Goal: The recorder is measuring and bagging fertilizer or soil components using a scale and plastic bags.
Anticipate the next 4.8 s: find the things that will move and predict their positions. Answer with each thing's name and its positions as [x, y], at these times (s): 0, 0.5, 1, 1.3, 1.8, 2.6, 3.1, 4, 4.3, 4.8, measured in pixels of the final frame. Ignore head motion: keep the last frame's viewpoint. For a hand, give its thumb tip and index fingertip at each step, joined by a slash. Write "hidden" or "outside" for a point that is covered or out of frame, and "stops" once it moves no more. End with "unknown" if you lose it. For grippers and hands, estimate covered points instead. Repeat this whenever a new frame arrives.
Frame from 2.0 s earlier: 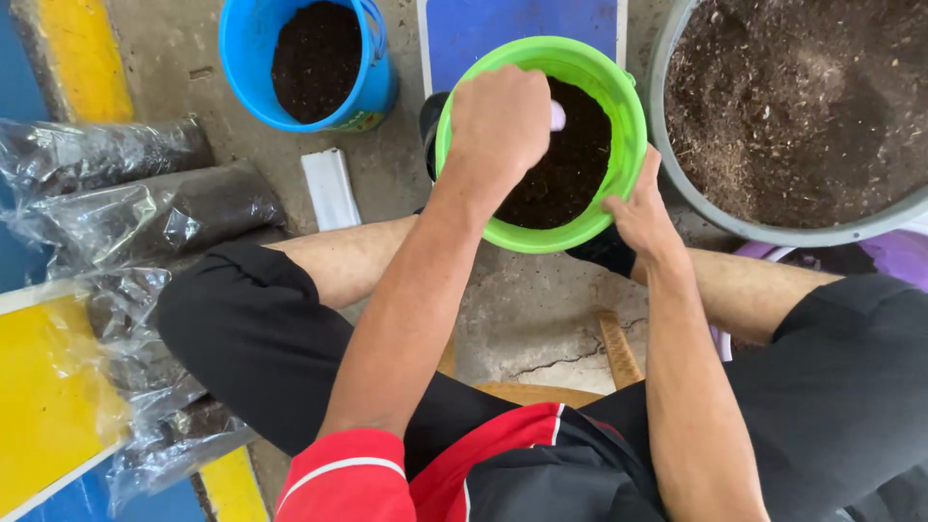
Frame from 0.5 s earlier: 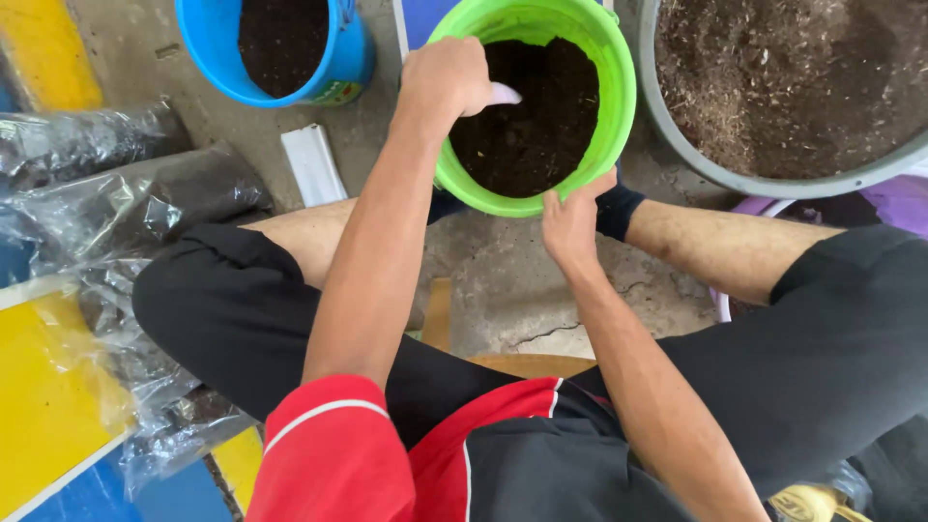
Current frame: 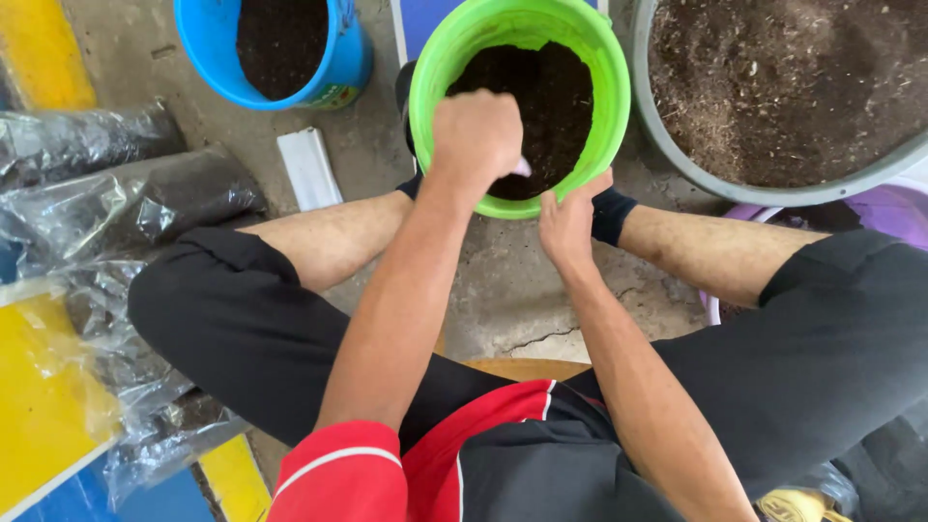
green plastic bucket: [522, 104] [516, 105] [516, 104] [515, 106] [519, 115] [531, 115] [530, 107] [512, 123] [519, 114] [522, 111]
lilac plastic scoop: [519, 165] [505, 184] [540, 158] hidden hidden [543, 59] [534, 124] [510, 150] [523, 167] [525, 170]
left hand: [517, 159]/[500, 141] [498, 180]/[491, 178] [518, 144]/[517, 140] [521, 151]/[521, 150] [531, 121]/[524, 123] [513, 66]/[514, 57] [513, 126]/[514, 127] [497, 159]/[499, 154] [502, 174]/[504, 172] [506, 175]/[504, 171]
right hand: [554, 190]/[607, 163] [546, 193]/[598, 167] [548, 195]/[600, 163] [553, 194]/[605, 156] [568, 182]/[624, 122] [582, 180]/[630, 121] [582, 182]/[625, 123] [579, 185]/[624, 128] [584, 179]/[627, 119] [584, 181]/[626, 121]

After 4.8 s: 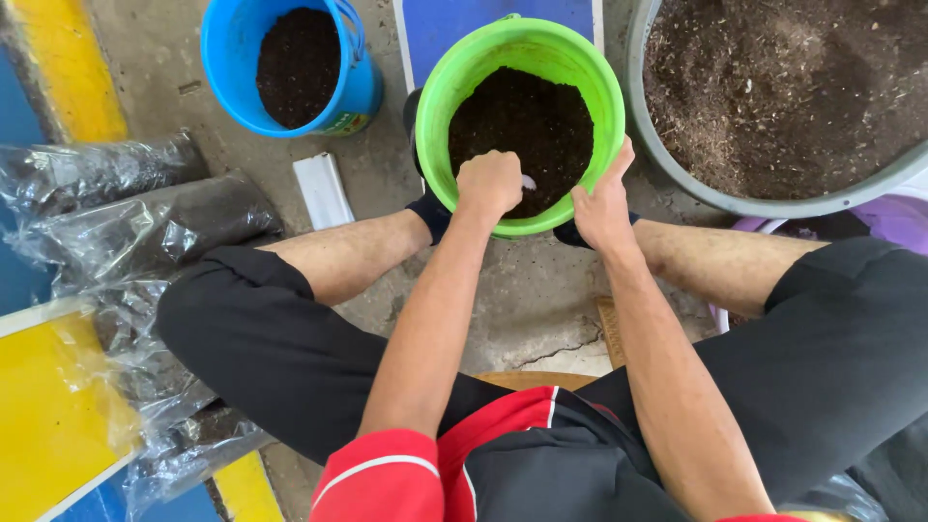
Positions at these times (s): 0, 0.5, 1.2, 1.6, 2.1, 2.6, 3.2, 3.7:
lilac plastic scoop: [526, 183] [516, 170] [521, 191] [472, 190] [463, 180] [468, 160] [582, 173] [703, 151]
left hand: [508, 188]/[507, 184] [499, 177]/[498, 175] [499, 208]/[499, 199] [437, 226]/[451, 192] [417, 248]/[436, 198] [435, 241]/[441, 194] [531, 259]/[525, 201] [84, 434]/[57, 425]
right hand: [583, 192]/[621, 134] [586, 188]/[624, 130] [584, 189]/[623, 130] [579, 179]/[625, 126] [575, 174]/[621, 140] [595, 166]/[636, 147] [529, 226]/[525, 219] [699, 140]/[725, 140]

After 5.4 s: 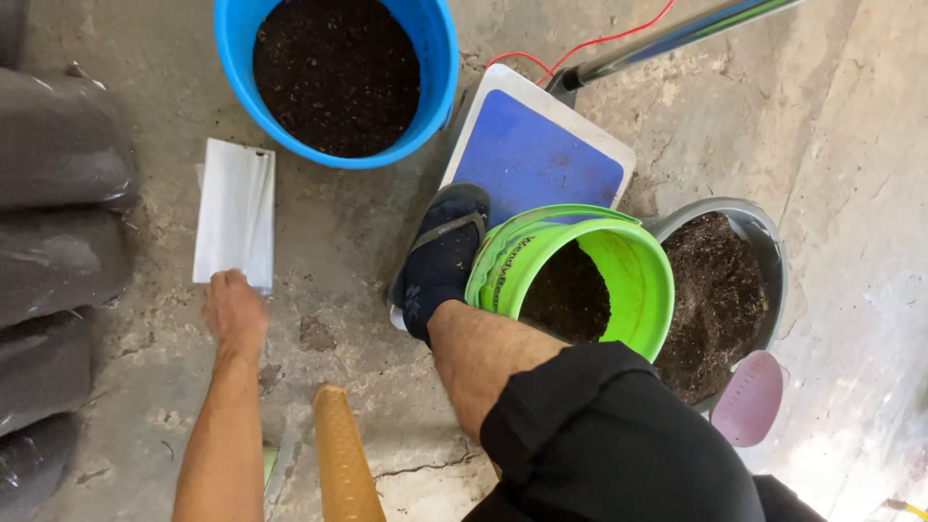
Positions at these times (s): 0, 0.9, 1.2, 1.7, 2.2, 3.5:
lilac plastic scoop: hidden [675, 374] [668, 372] [766, 377] [709, 332] [709, 332]
clear plastic bag: [235, 215] [6, 82] [702, 103] [614, 244] [598, 245] [669, 445]
left hand: [244, 277]/[237, 273] outside outside/[919, 397] [809, 383]/[763, 368] [765, 352]/[744, 349] [842, 448]/[827, 441]

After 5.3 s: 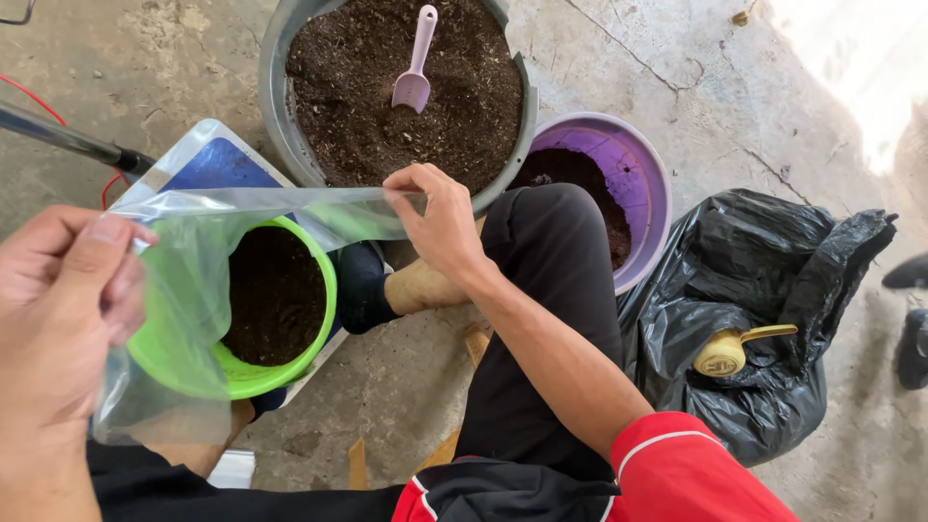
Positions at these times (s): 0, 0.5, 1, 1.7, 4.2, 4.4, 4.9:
clear plastic bag: [210, 268] [158, 266] [259, 267] [293, 230] [302, 212] [293, 187] [258, 288]
right hand: [390, 196]/[391, 186] [406, 176]/[404, 172] [457, 137]/[454, 139] [504, 122]/[504, 126] [364, 192]/[365, 197] [280, 243]/[306, 268] [288, 259]/[300, 266]

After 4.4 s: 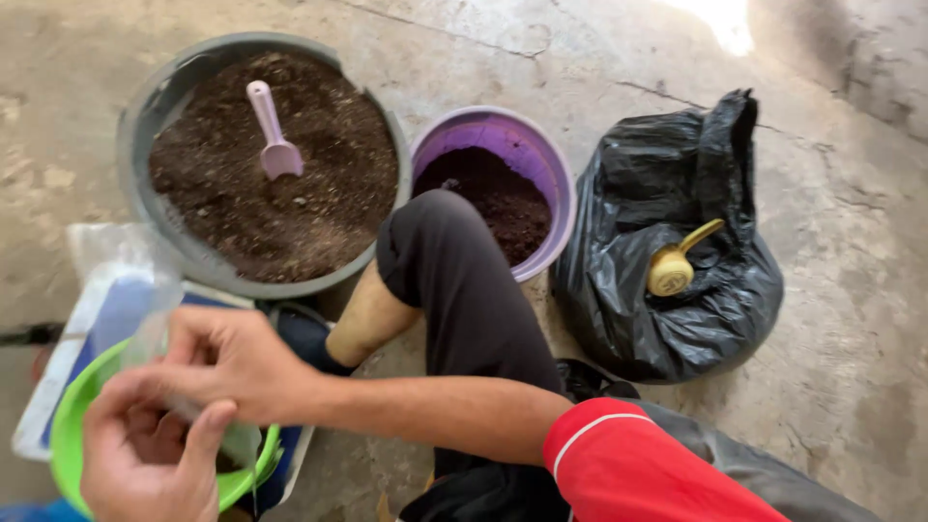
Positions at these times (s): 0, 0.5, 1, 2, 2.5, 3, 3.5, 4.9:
clear plastic bag: [145, 312] [149, 423] [174, 394] [201, 408] [174, 403] [201, 396] [235, 408] [267, 408]
left hand: [227, 414]/[160, 368] [99, 425]/[101, 419] [82, 440]/[91, 434] [208, 425]/[181, 414] [181, 427]/[88, 408] [184, 418]/[162, 421] [205, 416]/[188, 422] [253, 433]/[237, 423]
right hand: [147, 372]/[192, 381] [163, 384]/[185, 382] [225, 307]/[216, 291] [198, 342]/[201, 352] [197, 339]/[204, 354] [214, 329]/[228, 331] [246, 336]/[224, 328] [258, 368]/[240, 374]

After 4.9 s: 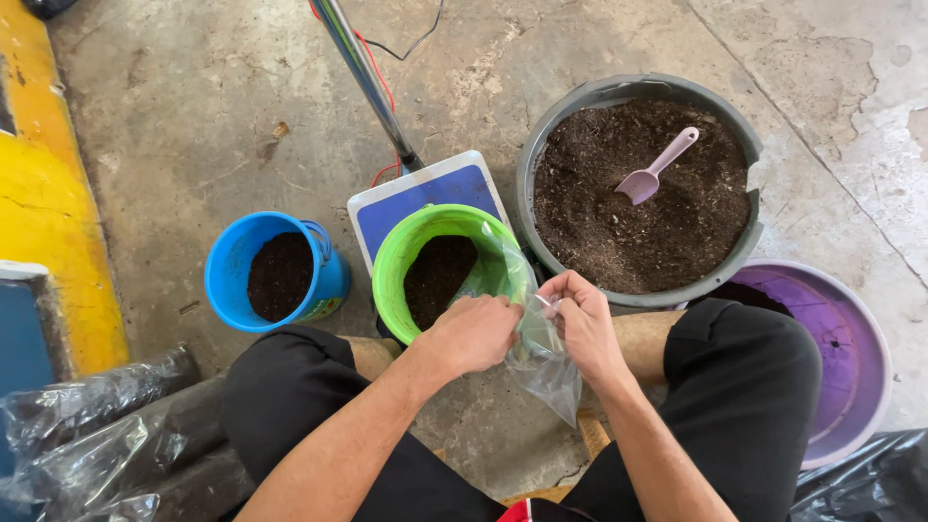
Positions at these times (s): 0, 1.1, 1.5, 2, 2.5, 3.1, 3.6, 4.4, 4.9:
left hand: [514, 339]/[508, 322] [512, 339]/[505, 326] [513, 343]/[500, 329] stops

